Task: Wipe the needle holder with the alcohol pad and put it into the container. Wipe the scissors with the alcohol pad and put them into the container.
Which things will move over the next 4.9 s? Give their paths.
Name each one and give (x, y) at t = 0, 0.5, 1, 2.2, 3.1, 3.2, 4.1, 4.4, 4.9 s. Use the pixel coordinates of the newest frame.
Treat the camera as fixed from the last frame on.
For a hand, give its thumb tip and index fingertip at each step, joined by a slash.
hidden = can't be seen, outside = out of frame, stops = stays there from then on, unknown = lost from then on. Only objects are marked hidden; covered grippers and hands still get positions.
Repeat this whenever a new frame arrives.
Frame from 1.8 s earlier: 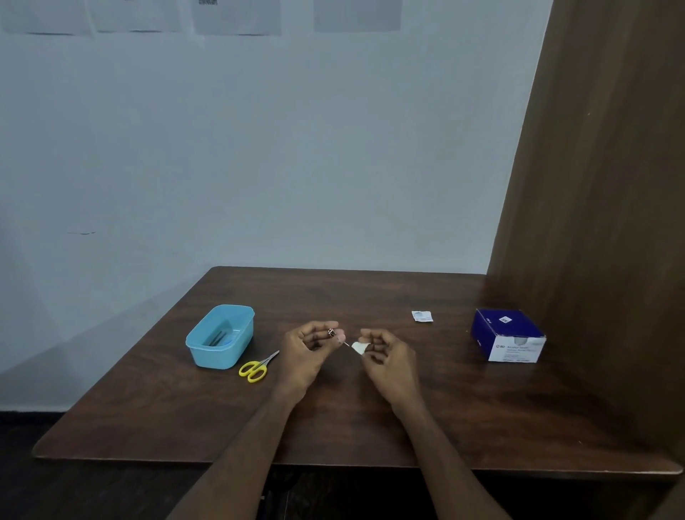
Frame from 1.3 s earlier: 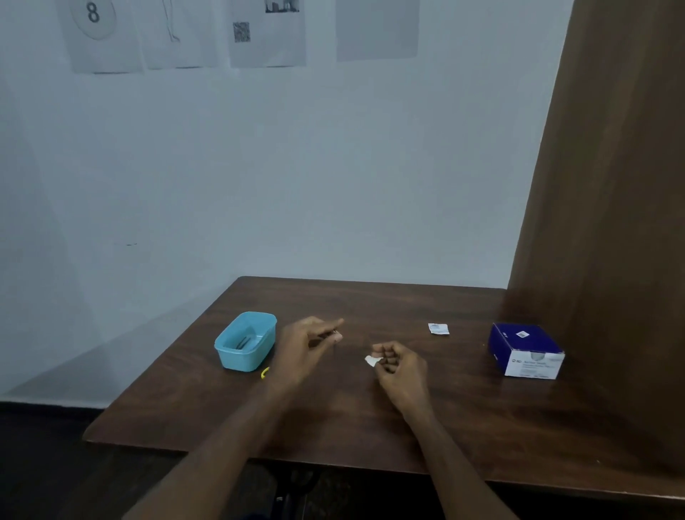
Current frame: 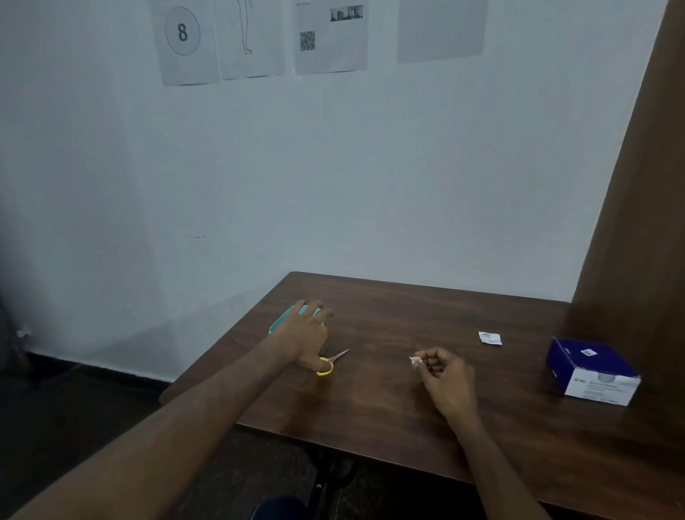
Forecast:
yellow-handled scissors: (330, 362) (360, 360) (412, 339) (417, 341) (421, 344) (423, 346) (430, 354) (433, 357) (424, 348)
white alcohol pad: (415, 361) (415, 361) (424, 355) (433, 340) (429, 342) (432, 340) (432, 343) (443, 340) (437, 341)
left hand: (331, 363)/(311, 348) (358, 364)/(349, 353) (413, 350)/(410, 346) (416, 355)/(418, 354) (418, 357)/(415, 362) (423, 358)/(415, 362) (430, 369)/(418, 365) (432, 374)/(424, 367) (435, 363)/(416, 364)
right hand: (415, 364)/(416, 360) (414, 364)/(413, 361) (423, 358)/(424, 356) (431, 343)/(431, 343) (426, 344)/(435, 351) (430, 344)/(438, 350) (429, 346)/(438, 351) (438, 341)/(446, 344) (438, 348)/(443, 346)

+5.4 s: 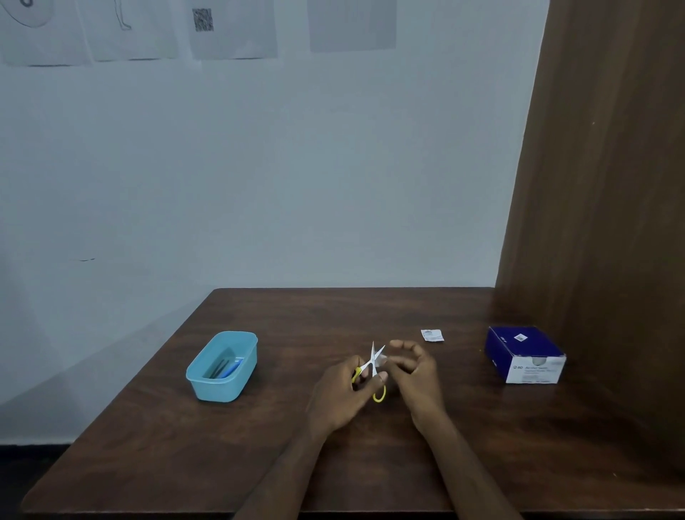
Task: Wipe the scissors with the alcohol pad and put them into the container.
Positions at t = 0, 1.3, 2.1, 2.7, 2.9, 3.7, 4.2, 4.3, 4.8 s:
white alcohol pad: (381, 359) (383, 346) (376, 357) (373, 356) (386, 342) (389, 349) (371, 355) stops
left hand: (384, 373)/(358, 383) (391, 379)/(358, 389) (384, 378)/(357, 383) (387, 373)/(354, 386) (391, 379)/(356, 390) (387, 375)/(352, 384) (383, 380)/(368, 372) (384, 383)/(371, 369) (385, 384)/(363, 385)
right hand: (383, 362)/(390, 347) (390, 350)/(402, 338) (380, 362)/(394, 351) (379, 358)/(376, 354) (393, 349)/(393, 342) (395, 349)/(391, 345) (374, 365)/(373, 358) (375, 366)/(374, 358) (373, 361)/(380, 363)

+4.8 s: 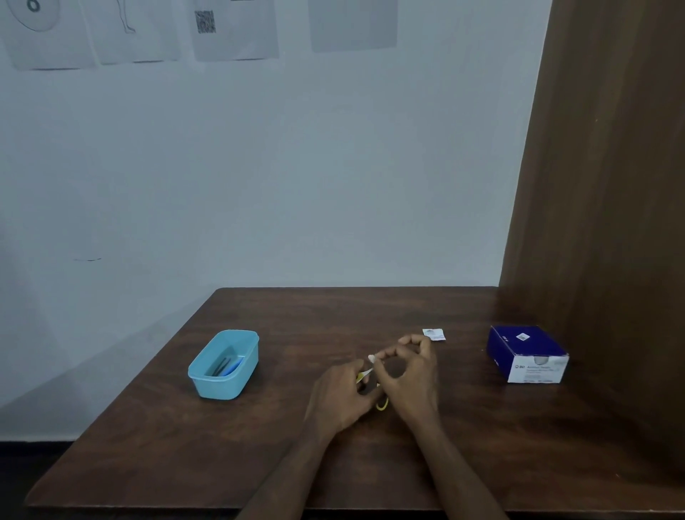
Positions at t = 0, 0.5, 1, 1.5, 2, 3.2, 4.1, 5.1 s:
yellow-handled scissors: (369, 376) (377, 377) (370, 370) (357, 343) (351, 343) (355, 357) (363, 356) (365, 354)
white alcohol pad: (371, 358) (381, 347) (404, 346) (385, 349) (378, 354) (366, 359) stops
left hand: (385, 383)/(363, 384) (392, 386)/(360, 385) (386, 378)/(357, 383) (353, 345)/(364, 351) (328, 339)/(360, 341) (367, 368)/(372, 365) (368, 375)/(376, 370) (368, 375)/(362, 350)
right hand: (373, 360)/(380, 362) (385, 349)/(391, 350) (407, 349)/(409, 350) (387, 349)/(392, 356) (381, 352)/(384, 356) (368, 367)/(374, 364) (374, 368)/(378, 360) (375, 365)/(381, 364)

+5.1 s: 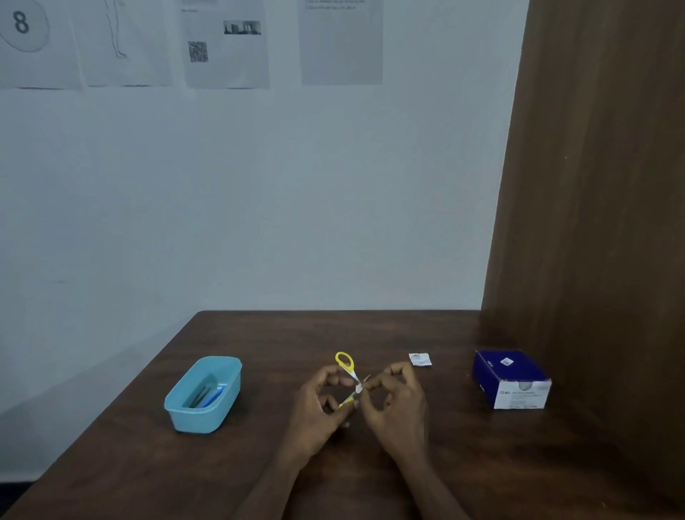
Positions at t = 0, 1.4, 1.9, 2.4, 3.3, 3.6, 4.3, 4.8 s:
yellow-handled scissors: (352, 381) (354, 392) (349, 394) (352, 392) (357, 395) (343, 386) (336, 394) (340, 397)
white alcohol pad: (359, 388) (361, 373) (354, 380) (360, 380) (355, 385) (351, 384) (349, 401) (350, 391)
left hand: (355, 403)/(349, 377) (357, 402)/(346, 397) (353, 403)/(351, 400) (355, 399)/(351, 378) (357, 407)/(351, 376) (353, 393)/(345, 370) (336, 380)/(338, 393) (340, 383)/(346, 391)
right hand: (362, 393)/(368, 392) (370, 381)/(369, 376) (357, 392)/(364, 389) (364, 388)/(369, 391) (358, 394)/(362, 393) (355, 393)/(360, 390) (351, 405)/(362, 403) (351, 400)/(361, 398)

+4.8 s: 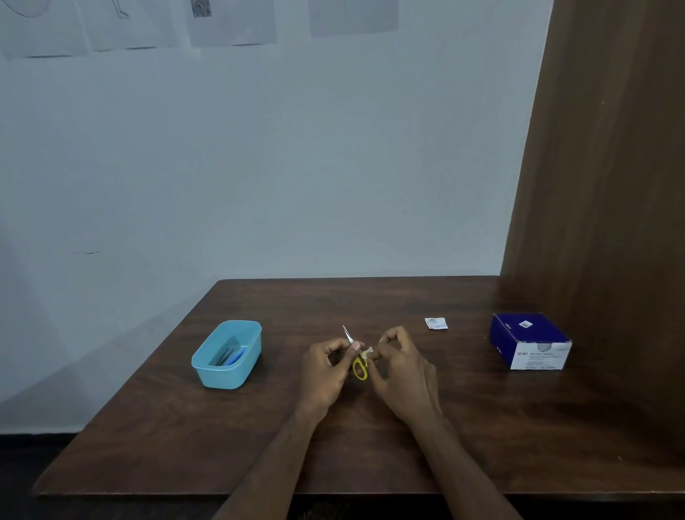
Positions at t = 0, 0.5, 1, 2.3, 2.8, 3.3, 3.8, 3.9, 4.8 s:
white alcohol pad: (367, 352) (369, 362) (371, 361) (385, 341) (369, 348) (372, 349) (372, 357) (372, 359) (373, 373)
left hand: (357, 344)/(363, 352) (354, 342)/(359, 352) (354, 343)/(359, 354) (345, 342)/(353, 335) (364, 354)/(365, 346) (356, 352)/(360, 345) (352, 347)/(358, 341) (352, 348)/(358, 342) (346, 347)/(352, 340)
right hand: (368, 360)/(377, 359) (370, 365)/(377, 363) (373, 364)/(384, 363) (391, 340)/(391, 347) (374, 353)/(373, 347) (380, 358)/(378, 356) (376, 362)/(376, 363) (377, 363)/(378, 366) (368, 374)/(371, 373)

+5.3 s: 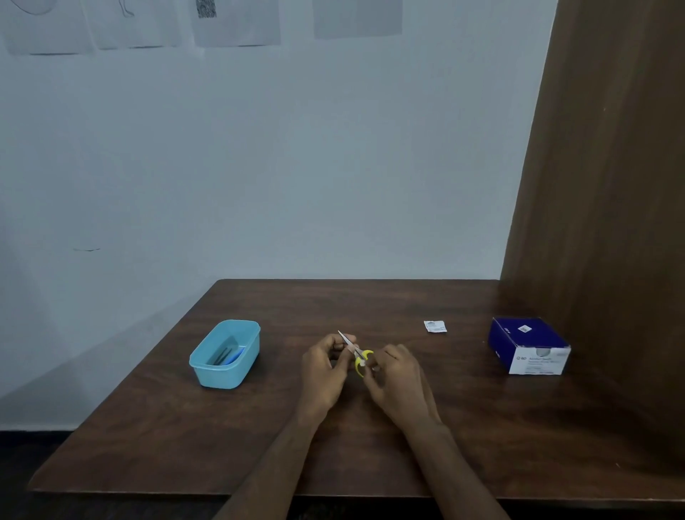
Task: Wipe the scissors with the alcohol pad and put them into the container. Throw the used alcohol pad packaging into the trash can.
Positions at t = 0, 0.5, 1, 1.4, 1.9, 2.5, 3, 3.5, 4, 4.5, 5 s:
yellow-handled scissors: (359, 356) (359, 355) (363, 357) (361, 354) (347, 350) (219, 346) (218, 352) (218, 358) (217, 364) stops
white alcohol pad: (363, 363) (361, 370) (377, 359) (388, 352) (372, 358) (368, 361) (367, 361) (382, 355) (397, 349) (419, 336) (439, 325)
left hand: (349, 348)/(354, 343) (349, 348)/(354, 341) (353, 350)/(359, 345) (348, 343)/(355, 337) (341, 336)/(347, 329) (226, 331)/(223, 333) (227, 345)/(218, 349) (327, 338)/(327, 336) (361, 365)/(341, 339) stops
right hand: (369, 372)/(372, 373) (367, 377)/(369, 377) (382, 374)/(387, 371) (390, 353)/(391, 360) (374, 361)/(376, 366) (370, 362)/(373, 368) (371, 363)/(372, 369) (384, 354)/(385, 363) (399, 353)/(397, 356) (440, 321)/(446, 329) (426, 324)/(428, 324)

